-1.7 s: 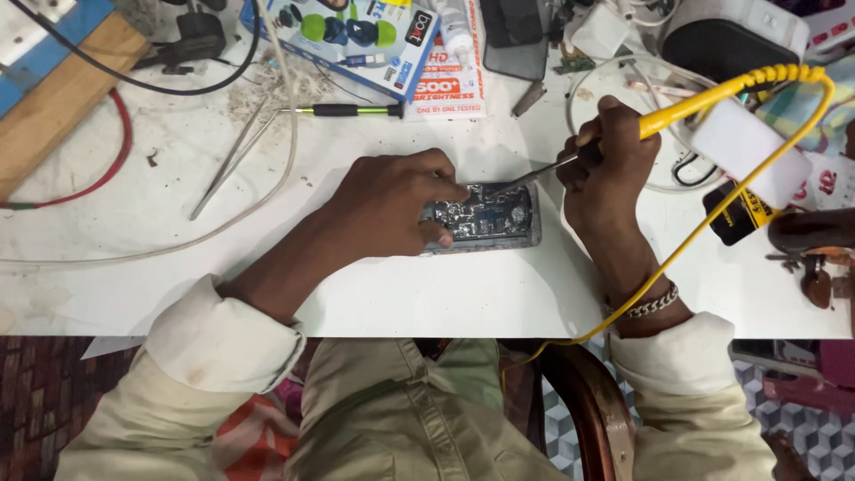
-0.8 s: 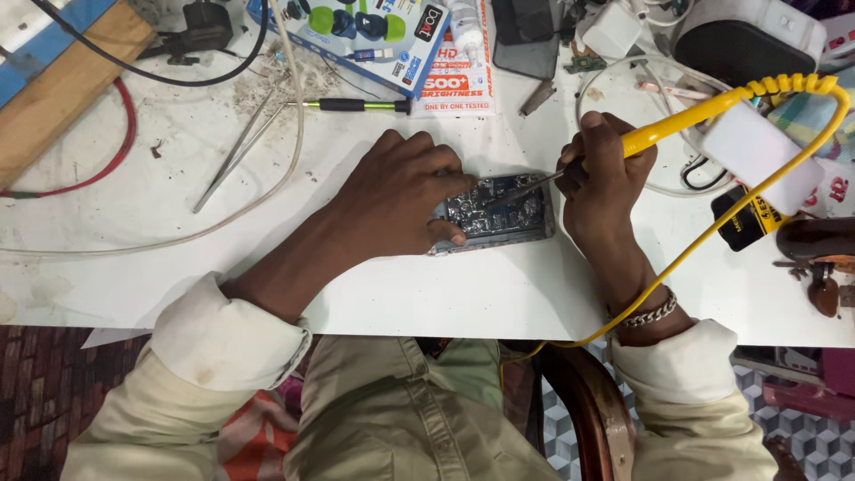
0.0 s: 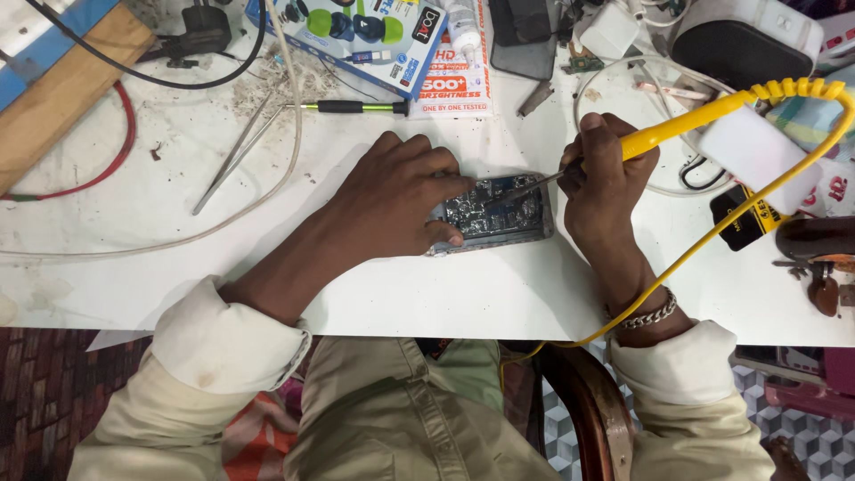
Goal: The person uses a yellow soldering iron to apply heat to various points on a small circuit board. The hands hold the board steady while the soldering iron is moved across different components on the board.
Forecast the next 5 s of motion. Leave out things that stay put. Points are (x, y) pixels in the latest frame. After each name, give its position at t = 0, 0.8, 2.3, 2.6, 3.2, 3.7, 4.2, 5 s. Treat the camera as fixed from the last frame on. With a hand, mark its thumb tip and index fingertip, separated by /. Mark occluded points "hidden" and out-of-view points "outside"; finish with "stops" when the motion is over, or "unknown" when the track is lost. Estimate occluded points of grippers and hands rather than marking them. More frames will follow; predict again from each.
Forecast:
yellow soldering iron: (639, 142) (638, 144) (637, 143) (634, 145) (629, 146) stops
left hand: (455, 251)/(467, 189) (454, 248)/(468, 189) (453, 247)/(467, 188) (453, 247)/(467, 188) (452, 248)/(468, 189) (450, 246)/(449, 184) (451, 246)/(458, 186) (452, 247)/(459, 184)
right hand: (591, 119)/(583, 158) (589, 125)/(579, 159) (589, 116)/(581, 157) (588, 116)/(580, 157) (593, 109)/(572, 155) stops

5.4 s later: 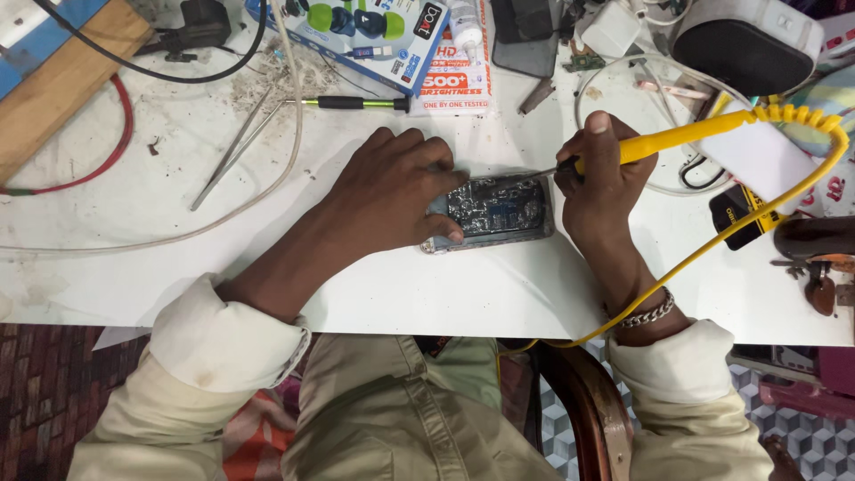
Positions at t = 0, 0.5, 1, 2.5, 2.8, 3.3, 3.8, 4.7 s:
yellow soldering iron: (631, 150) (629, 149) (629, 150) (630, 150) (629, 153) (616, 141) stops
left hand: (453, 245)/(461, 182) (454, 245)/(462, 182) (452, 246)/(461, 181) (450, 244)/(459, 182) (449, 244)/(459, 183) (453, 243)/(470, 154) (451, 240)/(480, 146) (451, 248)/(451, 185)
right hand: (602, 114)/(575, 158) (598, 113)/(573, 159) (598, 114)/(574, 158) (593, 119)/(576, 161) (586, 122)/(568, 166) (595, 115)/(560, 153) (580, 118)/(552, 152) (582, 113)/(553, 153)

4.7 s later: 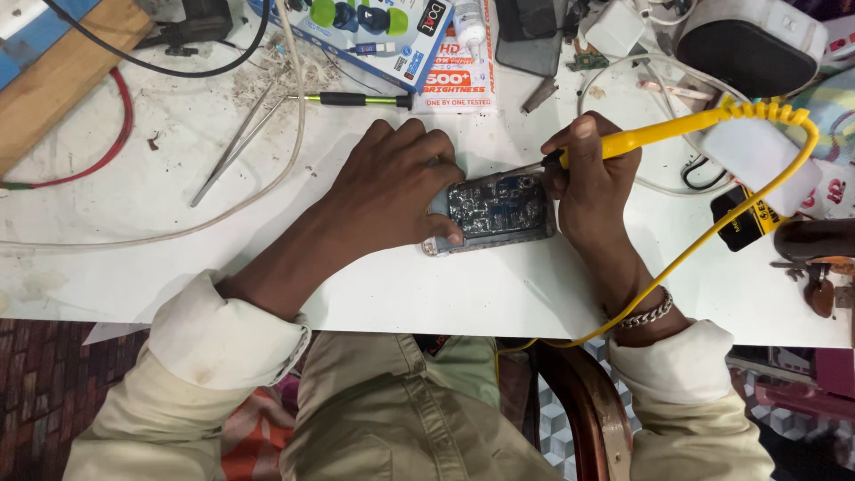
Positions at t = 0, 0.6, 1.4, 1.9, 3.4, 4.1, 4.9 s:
yellow soldering iron: (615, 144) (616, 149) (615, 149) (617, 151) (623, 139) (686, 116) (686, 125)
left hand: (452, 248)/(453, 185) (438, 246)/(452, 190) (449, 188)/(482, 165) outside (515, 236)/(515, 233) (465, 200)/(452, 181) (457, 167)/(440, 167)
right hand: (586, 114)/(556, 154) (593, 125)/(559, 163) (585, 130)/(552, 167) (592, 129)/(562, 163) (601, 116)/(560, 156) (717, 78)/(643, 141) (719, 85)/(653, 148)

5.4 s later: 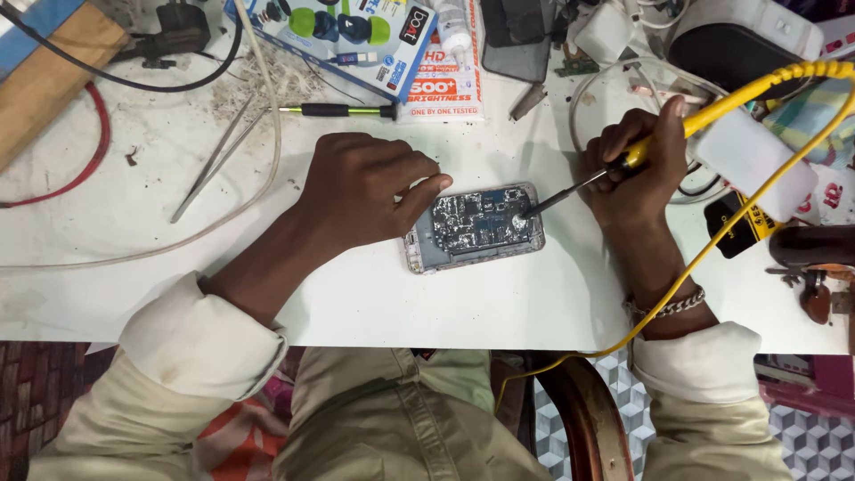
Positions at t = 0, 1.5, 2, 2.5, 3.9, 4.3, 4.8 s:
yellow soldering iron: (668, 136) (670, 137) (679, 138) (690, 141) (679, 142) (680, 141) (679, 154)
left hand: (443, 181)/(426, 181) (443, 182)/(427, 178) (438, 216)/(433, 200) stops
right hand: (687, 102)/(622, 167) (687, 106)/(618, 170) (711, 98)/(633, 163) (716, 107)/(640, 169) (714, 114)/(630, 157) (700, 111)/(638, 150) (663, 122)/(634, 154)

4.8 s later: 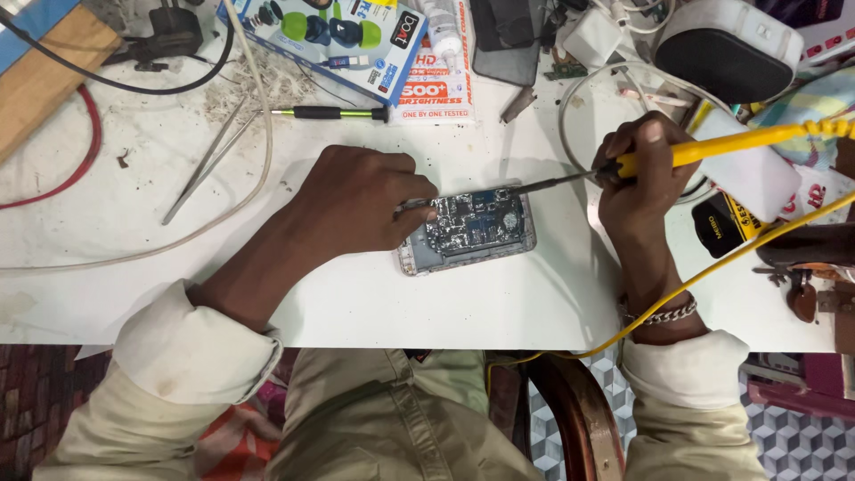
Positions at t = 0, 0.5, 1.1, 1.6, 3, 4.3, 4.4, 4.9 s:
right hand: (650, 125)/(623, 157) (655, 109)/(617, 141) (633, 110)/(605, 146) (646, 112)/(614, 147) (654, 109)/(618, 140) (676, 115)/(634, 138) (673, 114)/(633, 135) (664, 115)/(631, 138)

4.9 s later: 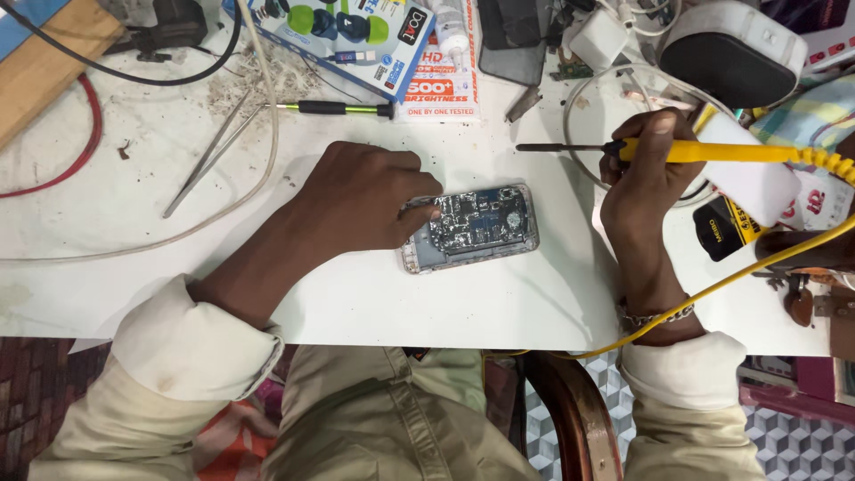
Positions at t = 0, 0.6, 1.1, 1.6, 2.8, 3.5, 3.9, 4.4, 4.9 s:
left hand: (432, 214)/(431, 198) (432, 215)/(429, 199) (432, 215)/(430, 198) (431, 215)/(428, 198) (431, 211)/(427, 198) (426, 197)/(428, 188) (428, 195)/(429, 190) (449, 201)/(442, 172) (441, 229)/(441, 181)
right hand: (670, 115)/(636, 138) (660, 117)/(624, 143) (681, 110)/(641, 134) (705, 105)/(650, 158) (695, 110)/(641, 163) (683, 107)/(636, 155) (686, 106)/(636, 152) stops

